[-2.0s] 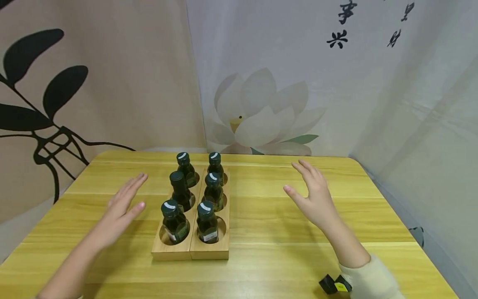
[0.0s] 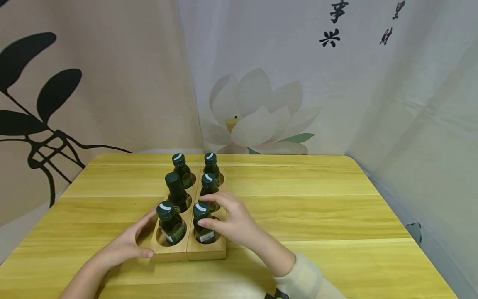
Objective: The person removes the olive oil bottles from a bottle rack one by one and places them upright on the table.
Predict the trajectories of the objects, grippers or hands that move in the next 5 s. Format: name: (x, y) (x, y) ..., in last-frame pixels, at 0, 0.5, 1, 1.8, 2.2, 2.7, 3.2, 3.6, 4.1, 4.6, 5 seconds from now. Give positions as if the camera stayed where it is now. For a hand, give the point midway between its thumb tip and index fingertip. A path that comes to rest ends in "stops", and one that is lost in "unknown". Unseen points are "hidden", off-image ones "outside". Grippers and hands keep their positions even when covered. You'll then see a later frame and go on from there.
small dark green olive oil bottle: (203, 224) (204, 224) (205, 215) (227, 182) (241, 161) (247, 151) (246, 153) (246, 162) (246, 173) (246, 178) (245, 179)
right hand: (194, 210) (194, 210) (197, 201) (222, 162) (239, 140) (245, 130) (243, 134) (242, 144) (242, 155) (242, 161) (242, 160)

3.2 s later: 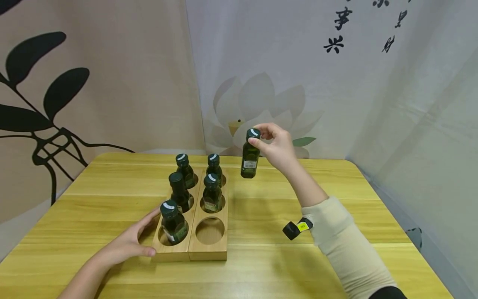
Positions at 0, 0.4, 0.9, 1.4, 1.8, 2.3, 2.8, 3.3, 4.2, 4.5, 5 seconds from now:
small dark green olive oil bottle: (251, 154) (250, 163) (249, 174) (250, 179) stops
small dark green olive oil bottle: (212, 194) (212, 194) (212, 194) (212, 194) (212, 194) (212, 194) (212, 194) (212, 194) (216, 187) (219, 182) (229, 165)
right hand: (247, 135) (246, 146) (245, 157) (245, 163) (245, 162) (234, 160) (213, 175) (203, 179) (206, 171) (209, 164) (221, 144)

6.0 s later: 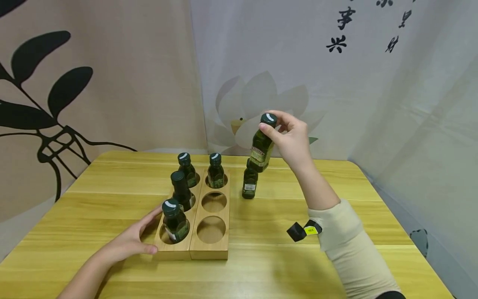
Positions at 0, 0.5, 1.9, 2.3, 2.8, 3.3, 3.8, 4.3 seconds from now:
small dark green olive oil bottle: (262, 145) (277, 145) (273, 173) (271, 177) stops
right hand: (258, 120) (272, 122) (268, 154) (267, 161) (267, 161) (260, 146) (232, 145) (210, 150)

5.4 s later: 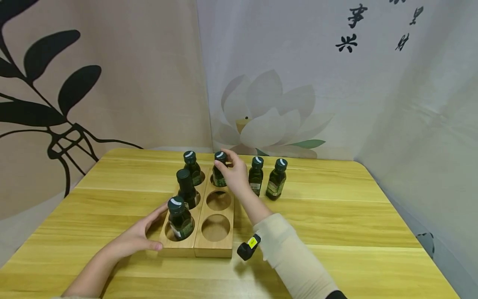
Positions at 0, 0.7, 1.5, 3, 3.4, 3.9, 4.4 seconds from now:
small dark green olive oil bottle: (220, 170) (221, 168) (227, 155) (283, 140) (299, 143) (311, 153) (309, 167)
right hand: (213, 155) (214, 151) (220, 134) (281, 113) (299, 116) (311, 129) (309, 144)

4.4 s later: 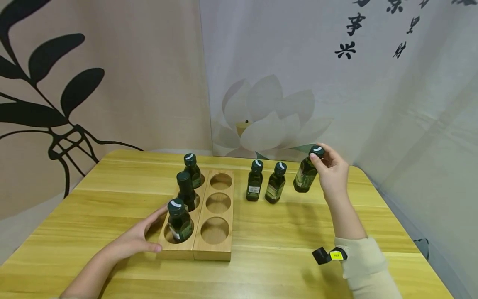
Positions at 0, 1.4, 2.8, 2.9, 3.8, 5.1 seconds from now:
small dark green olive oil bottle: (308, 170) (298, 186) stops
right hand: (309, 148) (297, 166) (231, 170) (222, 173) (174, 201) (168, 201)

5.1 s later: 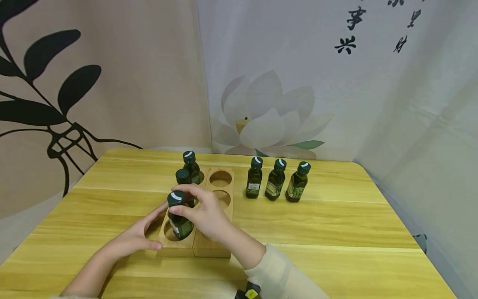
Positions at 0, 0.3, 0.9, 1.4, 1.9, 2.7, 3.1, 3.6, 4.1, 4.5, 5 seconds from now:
small dark green olive oil bottle: (180, 217) (181, 211) (194, 196) (219, 188) (242, 182) (256, 189) (255, 195) (253, 199) (252, 204) stops
right hand: (167, 199) (168, 191) (184, 175) (211, 165) (237, 161) (251, 168) (251, 175) (249, 182) (250, 177) (242, 167) (211, 166)

